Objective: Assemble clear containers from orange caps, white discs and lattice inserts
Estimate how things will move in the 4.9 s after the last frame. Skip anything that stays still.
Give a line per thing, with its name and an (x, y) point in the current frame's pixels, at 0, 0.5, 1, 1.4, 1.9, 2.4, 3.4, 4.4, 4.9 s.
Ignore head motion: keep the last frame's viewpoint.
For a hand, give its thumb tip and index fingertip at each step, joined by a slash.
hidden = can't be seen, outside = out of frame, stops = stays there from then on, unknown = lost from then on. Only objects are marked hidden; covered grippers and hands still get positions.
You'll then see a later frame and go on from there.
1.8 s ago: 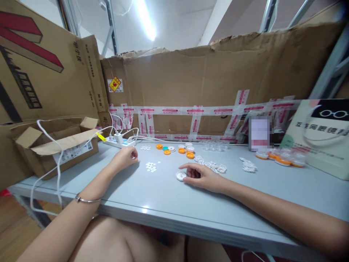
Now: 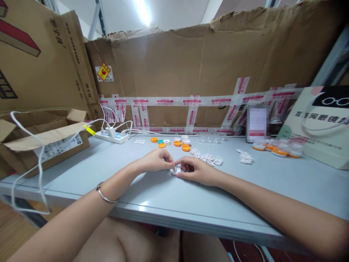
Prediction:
left hand: (176, 166)/(173, 168) (168, 168)/(171, 168) (168, 178)/(179, 173) (167, 177)/(178, 173) (167, 177)/(177, 173) (167, 177)/(178, 173) (163, 167)/(172, 163) (171, 170)/(173, 170) (165, 174)/(173, 171)

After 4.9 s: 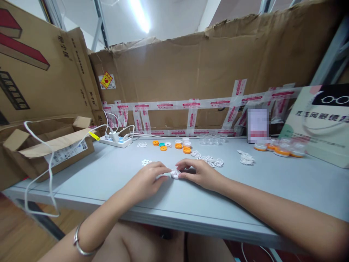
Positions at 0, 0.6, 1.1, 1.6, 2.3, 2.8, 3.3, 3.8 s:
small white gear: hidden hidden hidden hidden hidden (158, 172) (165, 171) (174, 168)
left hand: (166, 176)/(174, 173) (165, 181)/(177, 178) (163, 184)/(174, 180) (147, 162)/(154, 162) (147, 171)/(149, 174) (153, 170)/(156, 173) (161, 170)/(163, 173) (175, 167)/(177, 172)
right hand: (178, 175)/(175, 170) (178, 177)/(175, 171) (176, 177)/(173, 175) (176, 177)/(172, 175) (177, 169)/(175, 171) (179, 167)/(177, 169) (178, 168)/(176, 169) (178, 172)/(172, 171)

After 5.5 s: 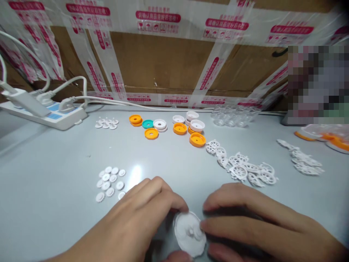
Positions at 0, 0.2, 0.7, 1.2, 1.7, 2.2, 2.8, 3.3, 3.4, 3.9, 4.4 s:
white round disc: (189, 233) (187, 227) (187, 233) (189, 236) (227, 233) hidden hidden hidden hidden hidden hidden
orange cap: (180, 129) (180, 129) (180, 129) (180, 129) (180, 129) (179, 128) hidden hidden hidden hidden outside
left hand: (185, 247)/(189, 219) (182, 244)/(192, 218) (184, 251)/(190, 227) (185, 254)/(193, 230) (219, 245)/(212, 200) (182, 139)/(183, 137) unknown
right hand: (210, 239)/(200, 233) (217, 241)/(199, 238) (217, 255)/(192, 242) (211, 250)/(198, 227) unknown

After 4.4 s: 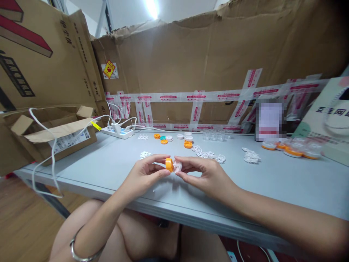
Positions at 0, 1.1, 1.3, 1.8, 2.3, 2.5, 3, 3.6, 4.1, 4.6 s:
left hand: (170, 171)/(171, 158) (172, 173)/(175, 165) (172, 172)/(175, 168) (173, 173)/(175, 171) (173, 173)/(176, 166) (171, 174)/(177, 163) (171, 176)/(178, 167) (175, 177)/(175, 164) (173, 173)/(175, 159) (173, 168)/(171, 164)
right hand: (179, 174)/(170, 159) (176, 177)/(170, 167) (176, 176)/(170, 168) (176, 175)/(170, 169) (171, 177)/(174, 167) (174, 176)/(174, 166) (174, 179)/(176, 163) (173, 165)/(175, 158) (178, 162)/(176, 158) (172, 175)/(167, 162)

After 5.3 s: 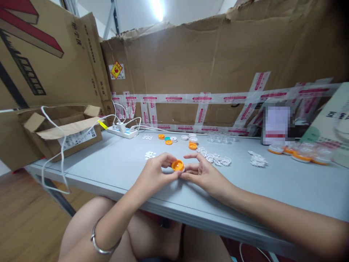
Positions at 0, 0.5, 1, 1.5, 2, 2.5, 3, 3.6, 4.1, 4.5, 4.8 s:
orange cap: (178, 166) (171, 166) stops
white lattice insert: (251, 152) (251, 152) (251, 152) (252, 148) (188, 156) (179, 158) (180, 159) (180, 162) (176, 161) (174, 161) (172, 163)
white lattice wheel: hidden hidden hidden hidden hidden (225, 161) (226, 148) (182, 148) (181, 156) (179, 158) (176, 160)
left hand: (179, 172)/(180, 165) (173, 171)/(173, 160) (170, 166)/(170, 156) (170, 162)/(170, 154) (187, 164)/(186, 157) (177, 164)/(178, 165) (177, 163)/(177, 165) (180, 164)/(179, 165) (181, 163)/(175, 163) (179, 162)/(172, 163) (177, 159)/(171, 162)
right hand: (179, 174)/(184, 159) (183, 168)/(182, 156) (255, 148)/(257, 149) (243, 146)/(247, 144) (186, 158)/(191, 156) (227, 156)/(228, 157) (223, 148)/(228, 148) (185, 151)/(184, 149) (182, 160)/(182, 150) (181, 162)/(181, 158) (182, 167)/(177, 162)

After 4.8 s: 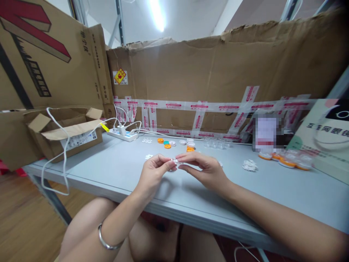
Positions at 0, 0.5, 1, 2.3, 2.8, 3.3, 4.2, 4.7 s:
white lattice insert: (176, 162) (177, 162) (178, 164) (180, 162) (177, 157) (171, 152) (174, 154) (174, 155)
white lattice wheel: (177, 162) (178, 162) (179, 164) (181, 162) (177, 157) (172, 151) (174, 154) (175, 154)
left hand: (177, 161)/(172, 164) (177, 162)/(174, 164) (178, 163)/(174, 166) (179, 164)/(180, 163) (175, 162)/(174, 164) (171, 158)/(170, 160) (171, 160)/(171, 162) (172, 161)/(171, 163)
right hand: (182, 168)/(177, 163) (186, 167)/(178, 166) (187, 167)/(180, 168) (186, 161)/(185, 158) (202, 137)/(199, 139) (198, 157)/(198, 157) (204, 151)/(203, 148) (202, 149)/(201, 147)

